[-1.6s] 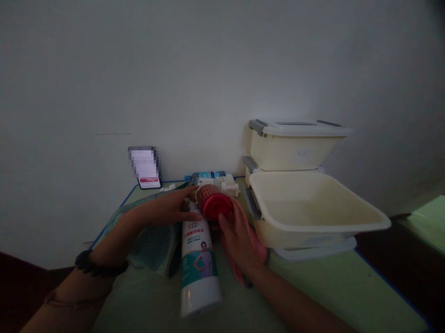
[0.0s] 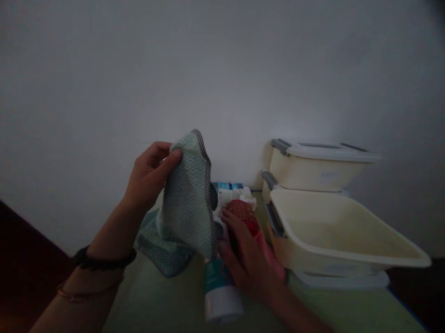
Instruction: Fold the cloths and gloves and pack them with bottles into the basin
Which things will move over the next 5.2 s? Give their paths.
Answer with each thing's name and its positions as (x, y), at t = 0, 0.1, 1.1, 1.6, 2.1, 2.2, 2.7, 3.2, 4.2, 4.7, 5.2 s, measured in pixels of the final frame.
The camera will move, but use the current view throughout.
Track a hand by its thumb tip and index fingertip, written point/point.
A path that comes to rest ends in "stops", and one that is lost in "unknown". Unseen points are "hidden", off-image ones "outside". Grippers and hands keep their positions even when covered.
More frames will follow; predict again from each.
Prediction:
green cloth with checkered trim: (188, 199) (187, 218) (185, 228) (227, 190) (238, 203) (244, 197) (236, 176) (206, 212) (247, 196) (244, 182) (233, 166)
left hand: (184, 157)/(181, 158) (193, 180)/(188, 181) (199, 186)/(196, 193) (213, 206)/(218, 200) (210, 203)/(216, 188) (203, 170)/(222, 189) (210, 171)/(188, 141) (205, 175)/(203, 137) (195, 156)/(203, 158) (206, 179)/(203, 152) (185, 161)/(180, 150)
right hand: (220, 248)/(221, 217) (208, 233)/(210, 208) (206, 215)/(204, 217) (255, 148)/(247, 149) (289, 137)/(270, 137) (289, 139)/(275, 135) (275, 147)/(274, 143) (246, 220)/(234, 212) (289, 150)/(291, 156) (281, 151)/(277, 151) (310, 146)/(300, 136)

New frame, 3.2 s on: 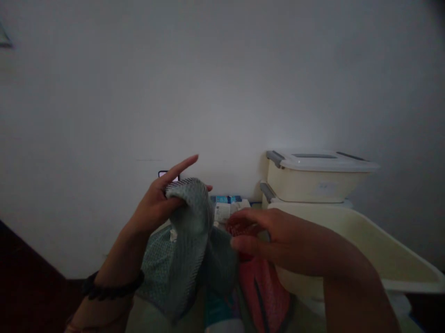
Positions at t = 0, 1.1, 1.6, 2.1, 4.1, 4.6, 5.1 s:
green cloth with checkered trim: (195, 240) (238, 220) (234, 204) (221, 190) (168, 204) (206, 204) (228, 187)
left hand: (196, 197)/(195, 157) (189, 175)/(197, 176) (198, 199)/(197, 171) (178, 182)/(173, 171) unknown
right hand: (238, 248)/(227, 237) (280, 168)/(283, 174) (273, 169)/(268, 169) (300, 164)/(289, 155) (233, 188)/(243, 176) (267, 167)/(266, 166) (291, 159)/(286, 155)

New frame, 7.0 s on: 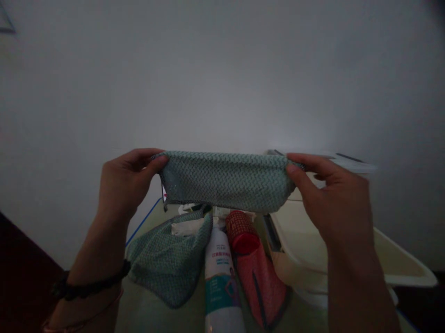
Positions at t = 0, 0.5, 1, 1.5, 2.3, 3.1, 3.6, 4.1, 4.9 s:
green cloth with checkered trim: (224, 180) (210, 222) (232, 220) (227, 221) (227, 214) (230, 210) (232, 213) (235, 221) (219, 228)
left hand: (168, 159)/(167, 152) (223, 194)/(217, 189) (223, 211)/(213, 205) (216, 193)/(211, 187) (216, 188)/(207, 182) (204, 174)/(201, 173) (213, 183)/(210, 178) (214, 201)/(216, 200) (223, 187)/(220, 183)
right hand: (288, 170)/(286, 159) (231, 204)/(230, 187) (252, 188)/(255, 185) (247, 206)/(241, 198) (256, 187)/(256, 194) (257, 180)/(261, 182) (260, 176)/(261, 179) (258, 179)/(262, 174) (237, 193)/(238, 180)

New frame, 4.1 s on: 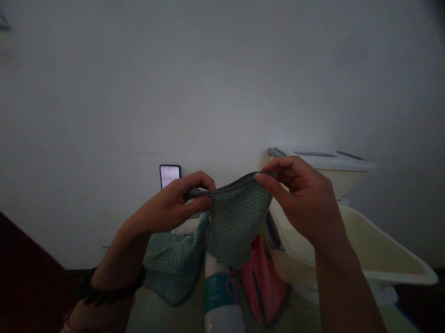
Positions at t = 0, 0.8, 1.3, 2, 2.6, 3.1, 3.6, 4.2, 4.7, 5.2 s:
green cloth with checkered trim: (234, 220) (218, 227) (243, 223) (266, 208) (260, 192) (265, 202) (273, 202) (261, 193) (209, 211) (224, 235)
left hand: (213, 200)/(215, 198) (222, 186)/(219, 182) (226, 223)/(221, 208) (234, 251)/(231, 244) (213, 199)/(215, 193) (218, 206)/(221, 206) (233, 240)/(233, 226) (205, 189)/(199, 188) (176, 167)/(171, 163) (220, 206)/(224, 202)
right hand: (257, 177)/(261, 172) (235, 191)/(237, 179) (272, 171)/(269, 169) (310, 153)/(307, 150) (318, 153)/(315, 152) (320, 153)/(316, 153) (325, 151)/(322, 149) (325, 151)/(315, 150) (259, 218)/(256, 210) (226, 215)/(229, 206)

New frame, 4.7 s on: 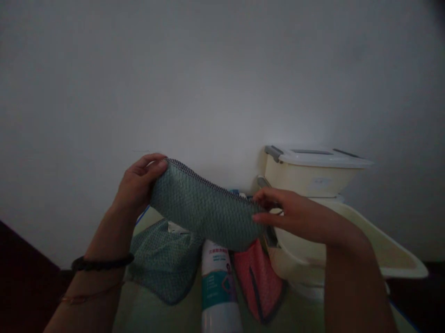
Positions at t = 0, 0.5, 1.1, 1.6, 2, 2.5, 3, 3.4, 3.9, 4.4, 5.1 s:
green cloth with checkered trim: (205, 209) (219, 233) (232, 230) (241, 220) (237, 220) (238, 226) (230, 228) (226, 225) (228, 224) (227, 222) (227, 242)
left hand: (171, 165)/(166, 161) (216, 205)/(220, 200) (207, 200)/(210, 196) (207, 199)/(208, 189) (203, 177)/(200, 168) (214, 182)/(209, 177) (202, 174)/(195, 171) (198, 174)/(192, 169) (204, 182)/(201, 178) (206, 181)/(193, 180) (222, 197)/(213, 188)
right hand: (255, 216)/(252, 208) (222, 213)/(225, 204) (234, 202)/(232, 191) (244, 183)/(245, 187) (247, 183)/(255, 180) (257, 183)/(263, 180) (262, 186)/(258, 184) (244, 199)/(251, 202) (253, 187)/(255, 197) (249, 186)/(259, 187) (230, 204)/(227, 191)

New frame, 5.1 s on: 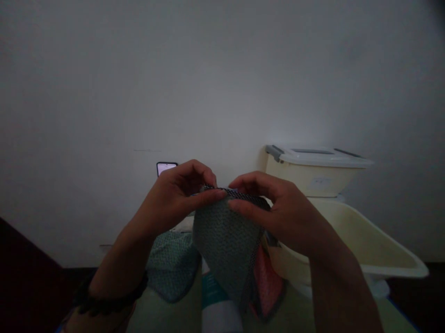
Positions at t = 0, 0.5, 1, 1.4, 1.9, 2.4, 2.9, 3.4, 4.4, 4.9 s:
green cloth with checkered trim: (228, 240) (229, 245) (234, 236) (248, 228) (236, 217) (247, 185) (243, 183) (237, 179) (232, 179) (226, 179)
left hand: (223, 197)/(215, 188) (223, 198)/(219, 188) (230, 202)/(222, 189) (232, 223)/(227, 221) (202, 232)/(212, 222) (193, 175)/(194, 182) (194, 170)/(185, 175) (185, 166)/(180, 169) (178, 165)/(176, 168) (163, 162)/(161, 165)
right hand: (231, 203)/(228, 190) (229, 206)/(229, 200) (238, 189)/(237, 188) (268, 166)/(271, 163) (287, 154)/(290, 156) (305, 155)/(310, 158) (298, 156)/(304, 156) (292, 161)/(299, 159) (285, 164)/(292, 162) (286, 163)/(289, 161)

